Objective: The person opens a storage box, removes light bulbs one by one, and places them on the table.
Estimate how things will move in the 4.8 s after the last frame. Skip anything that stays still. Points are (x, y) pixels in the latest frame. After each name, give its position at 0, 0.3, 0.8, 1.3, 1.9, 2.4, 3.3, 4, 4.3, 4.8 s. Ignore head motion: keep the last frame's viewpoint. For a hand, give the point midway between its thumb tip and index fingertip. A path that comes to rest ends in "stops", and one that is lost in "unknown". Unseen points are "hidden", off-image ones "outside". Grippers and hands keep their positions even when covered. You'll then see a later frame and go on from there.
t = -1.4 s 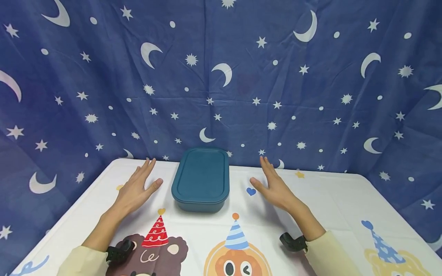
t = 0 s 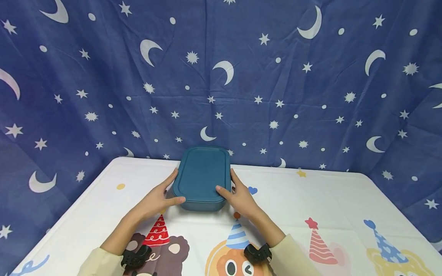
teal box lid: (202, 174) (202, 174) (203, 168) (194, 160) (170, 162) (158, 165) (137, 168) (132, 179) (132, 183) (132, 189)
left hand: (180, 183) (180, 184) (181, 181) (170, 173) (144, 178) (129, 182) (104, 170) (100, 179) (102, 183) (105, 189)
right hand: (224, 176) (224, 176) (224, 171) (216, 164) (193, 167) (179, 167) (154, 172) (145, 191) (146, 194) (144, 202)

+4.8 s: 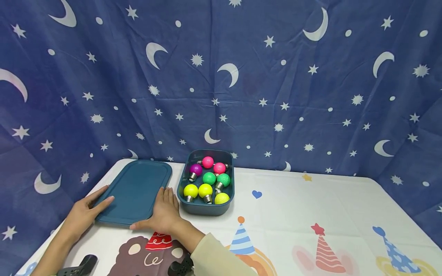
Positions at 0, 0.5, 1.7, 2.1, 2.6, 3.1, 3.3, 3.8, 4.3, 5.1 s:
left hand: (109, 191) (112, 195) (117, 179) (138, 172) (173, 174) (189, 180) (189, 181) unknown
right hand: (147, 204) (144, 208) (150, 197) (184, 185) (209, 174) (209, 174) (209, 175) (206, 178) stops

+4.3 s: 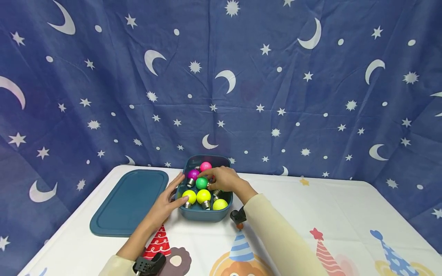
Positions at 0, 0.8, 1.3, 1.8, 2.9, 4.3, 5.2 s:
green light bulb: (202, 183) (201, 183) (206, 173) (226, 167) (245, 178) stops
right hand: (202, 183) (202, 182) (208, 173) (226, 168) (246, 177) (248, 177) (226, 170)

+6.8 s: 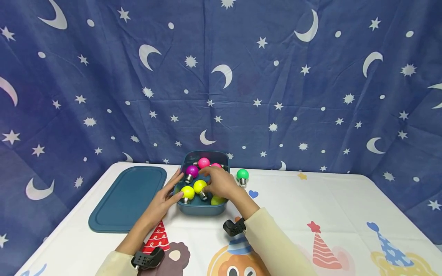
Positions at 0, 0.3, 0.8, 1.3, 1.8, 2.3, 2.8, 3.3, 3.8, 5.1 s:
yellow light bulb: (200, 187) (199, 186) (196, 184) (195, 183) (201, 173) (209, 167) (230, 157) (250, 158) (259, 163) (260, 175)
right hand: (199, 181) (198, 182) (194, 185) (193, 183) (199, 172) (209, 165) (229, 155) (249, 157) (258, 160) (259, 172)

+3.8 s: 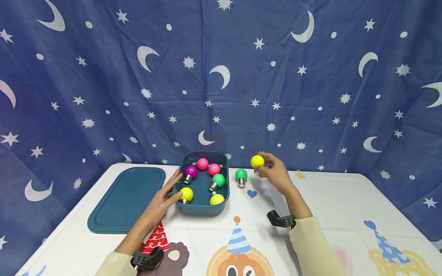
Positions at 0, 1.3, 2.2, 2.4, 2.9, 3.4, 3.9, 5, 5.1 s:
yellow light bulb: (258, 163) (258, 174) (257, 175) (256, 175) stops
right hand: (256, 160) (258, 172) (258, 172) (258, 172) (258, 173) (258, 172) (258, 172) (238, 160) (233, 161)

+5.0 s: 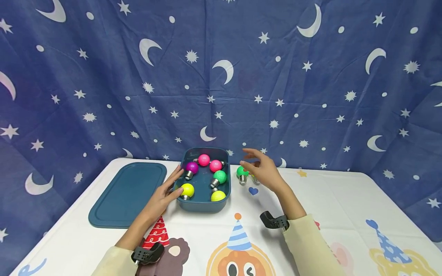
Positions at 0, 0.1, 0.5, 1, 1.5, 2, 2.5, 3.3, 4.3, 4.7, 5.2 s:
yellow light bulb: (218, 196) (218, 196) (218, 196) (218, 196) (204, 195) (205, 187) (203, 187) (201, 187) (243, 159) (264, 158) (279, 162)
right hand: (240, 157) (235, 158) (218, 168) (207, 179) (203, 181) (204, 179) (200, 184) (198, 188) (241, 160) (263, 157) (277, 161)

